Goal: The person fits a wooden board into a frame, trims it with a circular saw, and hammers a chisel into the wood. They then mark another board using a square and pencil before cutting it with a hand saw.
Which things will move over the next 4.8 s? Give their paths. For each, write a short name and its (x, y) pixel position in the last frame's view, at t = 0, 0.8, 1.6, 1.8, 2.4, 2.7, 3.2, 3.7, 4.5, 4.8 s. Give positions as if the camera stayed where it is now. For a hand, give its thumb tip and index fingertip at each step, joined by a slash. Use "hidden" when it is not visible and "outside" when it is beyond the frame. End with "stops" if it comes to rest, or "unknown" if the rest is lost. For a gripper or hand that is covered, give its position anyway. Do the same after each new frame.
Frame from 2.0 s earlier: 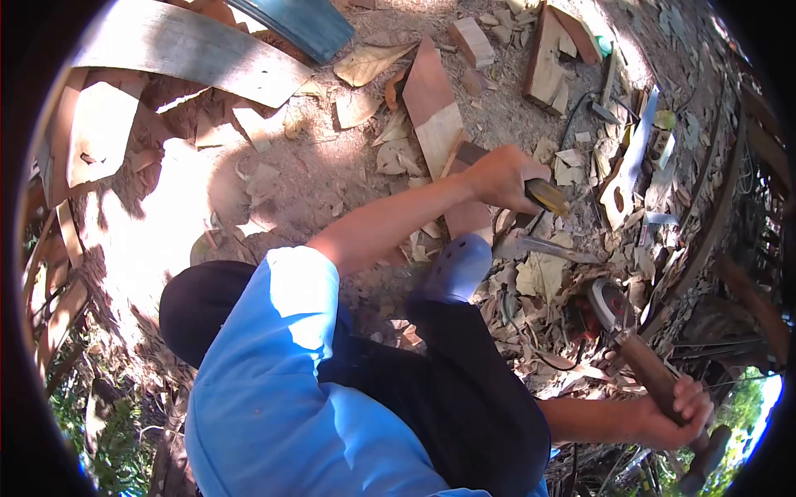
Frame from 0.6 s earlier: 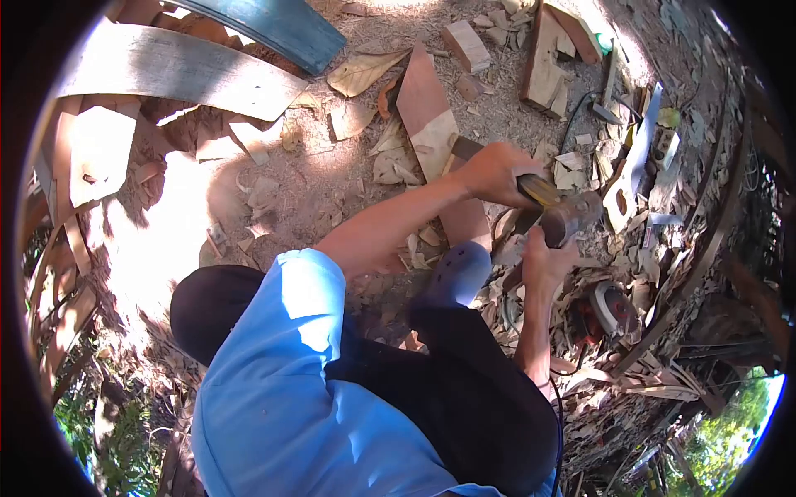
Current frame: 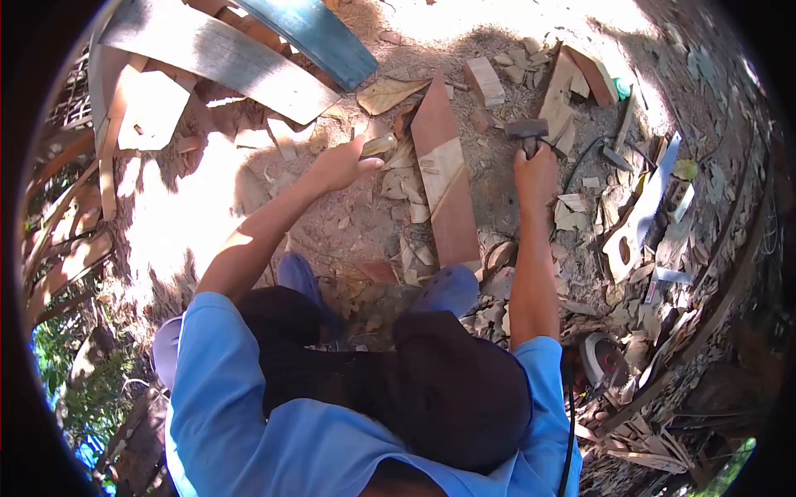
angled wooden board: (445, 180) (248, 101) hidden hidden hidden hidden (73, 104) (71, 108) (74, 101) hidden
wide chisel: (363, 150) (289, 193) (289, 193) hidden hidden hidden hidden hidden hidden hidden
left hand: (381, 161)/(361, 147) (186, 222)/(234, 119) (73, 178)/(61, 161) unknown
right hand: (521, 151)/(541, 146) (241, 86)/(298, 30) unknown

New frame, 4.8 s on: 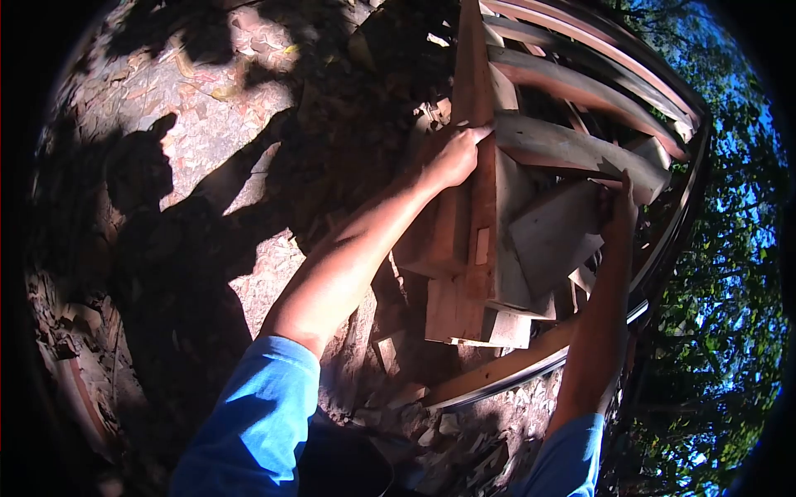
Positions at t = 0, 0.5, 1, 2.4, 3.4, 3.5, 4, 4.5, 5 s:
angled wooden board: (578, 150) (583, 156) (582, 153) (591, 164) (578, 144) (572, 133) (584, 131) (577, 123) (575, 118)
left hand: (468, 143)/(493, 123) (482, 136)/(483, 132) (510, 136)/(483, 137) (510, 135)/(490, 138) (503, 123)/(490, 116) (494, 114)/(480, 106) (504, 124)/(483, 122) (494, 115)/(476, 113) (492, 113)/(473, 109)
right hand: (625, 169)/(610, 182) (626, 170)/(610, 181) (637, 163)/(638, 164) (569, 224)/(574, 212) (569, 290)/(587, 279) (528, 396)/(545, 386) (421, 427)/(419, 425) (410, 431)/(405, 425) (404, 428)/(400, 422)

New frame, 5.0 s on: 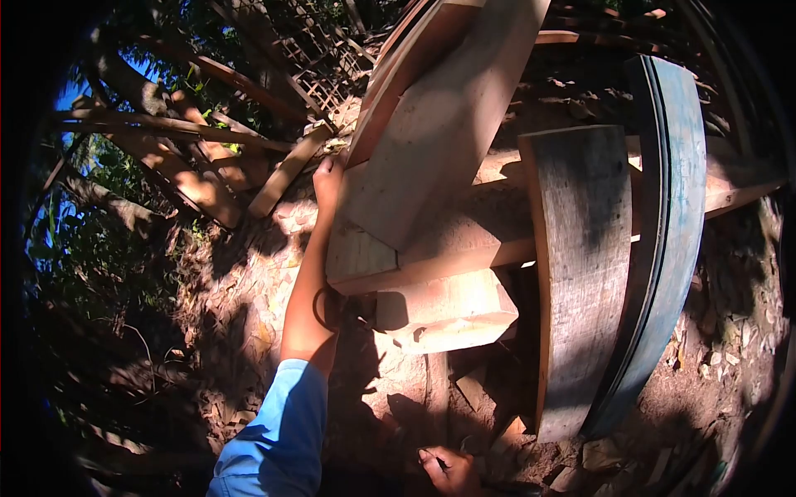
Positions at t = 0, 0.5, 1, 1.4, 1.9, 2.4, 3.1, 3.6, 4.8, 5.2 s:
angled wooden board: (400, 68) (409, 69) (398, 70) (394, 81) (401, 67) (378, 76) (377, 81) (383, 96) (377, 113) hidden
dark pencil: (440, 463) (444, 462) (460, 460) (464, 460) (469, 460) (431, 432) (344, 404) hidden hidden hidden
left hand: (343, 153)/(344, 161) (341, 155)/(341, 158) (342, 153)/(343, 157) (343, 151)/(345, 161) (343, 150)/(343, 158) (346, 151)/(349, 157) (344, 152)/(349, 157) (342, 151)/(348, 144) (351, 150)/(355, 154) (311, 189)/(313, 189)
right hand: (423, 458)/(422, 451) (430, 460)/(430, 454) (445, 457)/(447, 452) (448, 455)/(449, 450) (453, 454)/(452, 446) (411, 425)/(411, 420) (333, 380)/(342, 365) unknown

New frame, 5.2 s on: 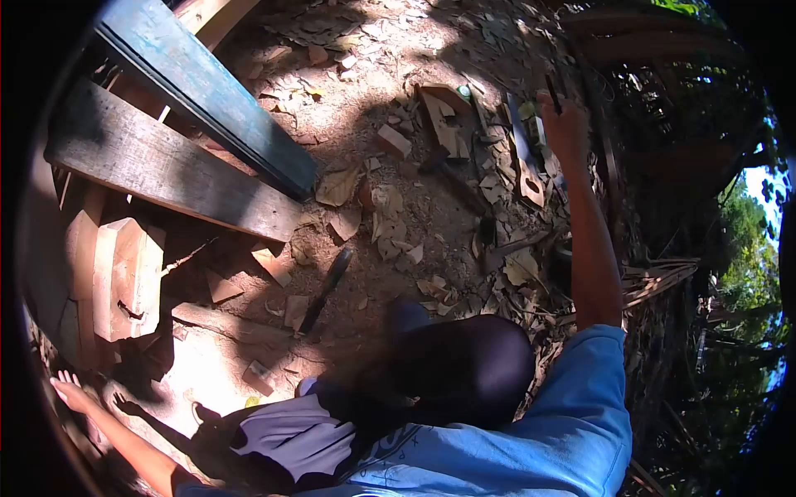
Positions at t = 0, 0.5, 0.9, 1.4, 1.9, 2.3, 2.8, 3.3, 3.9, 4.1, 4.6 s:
metal try square: hidden (563, 169) (565, 169) (567, 169) (486, 26) hidden hidden hidden hidden hidden hidden
dark pencil: (553, 96) (550, 197) (563, 184) (553, 183) hidden hidden hidden hidden hidden hidden hidden
right hand: (542, 102)/(543, 102) (547, 197)/(551, 201) (558, 185)/(562, 188) (553, 185)/(558, 184) (478, 80)/(484, 54) unknown

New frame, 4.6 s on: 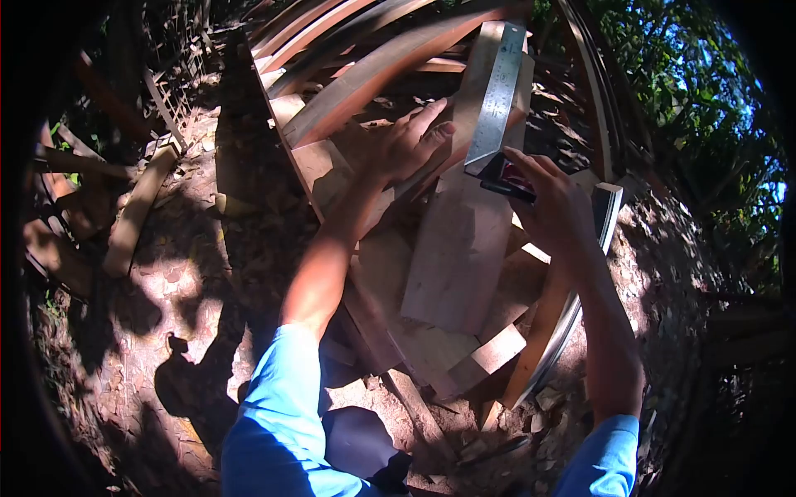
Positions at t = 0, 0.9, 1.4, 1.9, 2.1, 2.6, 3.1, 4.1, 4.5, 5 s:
angled wooden board: (442, 137) (445, 134) (452, 135) (452, 130) (453, 129) (454, 126) (455, 124) (460, 115) stops
dark pencil: hidden hidden hidden hidden hidden hidden (612, 180) (561, 68) (548, 51) (544, 48)
left hand: (452, 127)/(444, 100) (457, 189)/(486, 132) (455, 189)/(490, 130) (459, 187)/(495, 129) (461, 183)/(495, 129) (465, 189)/(493, 129) (471, 199)/(491, 129) (468, 199)/(490, 128) (472, 199)/(492, 129) (471, 193)/(480, 129)
right hand: (517, 198)/(508, 151) (514, 206)/(505, 160) (514, 203)/(507, 157) (516, 203)/(509, 160) (516, 205)/(507, 160) (528, 196)/(535, 155) (589, 166)/(593, 172) (545, 65)/(544, 62) (537, 51)/(536, 53) (531, 47)/(542, 57)

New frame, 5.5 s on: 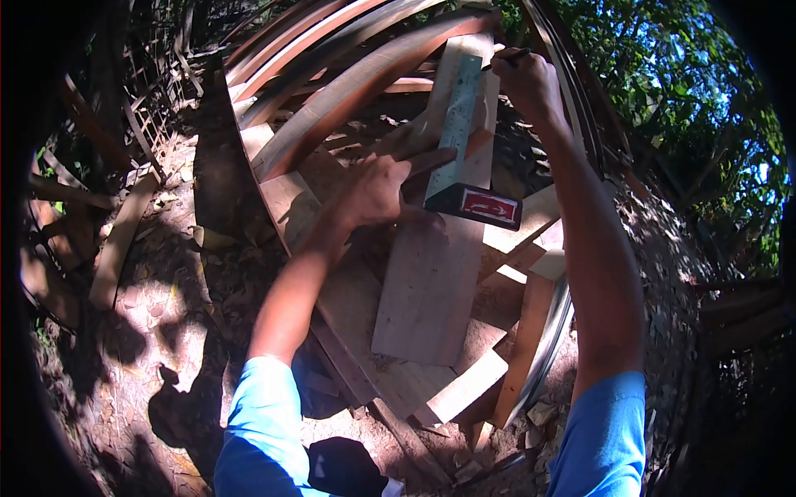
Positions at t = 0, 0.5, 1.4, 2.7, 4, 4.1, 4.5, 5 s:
angled wooden board: (423, 139) (423, 138) (423, 137) (408, 170) (417, 152) (418, 152) (423, 148) (425, 150)
metal try square: (454, 138) (455, 138) (455, 138) (657, 260) (493, 67) (488, 67) (483, 65) (468, 80)
dark pencil: (506, 60) (506, 60) (531, 165) hidden hidden hidden hidden hidden
left hand: (439, 228)/(446, 154) (438, 226)/(452, 153) (442, 220)/(451, 153) (424, 162)/(425, 126) (460, 170)/(449, 144) (456, 169)/(446, 143) (450, 167)/(445, 144) (454, 150)/(444, 141)
right hand: (496, 62)/(502, 62) (494, 62)/(502, 66) (497, 175)/(498, 158) (655, 328)/(671, 291) outside outside outside outside/(578, 1)

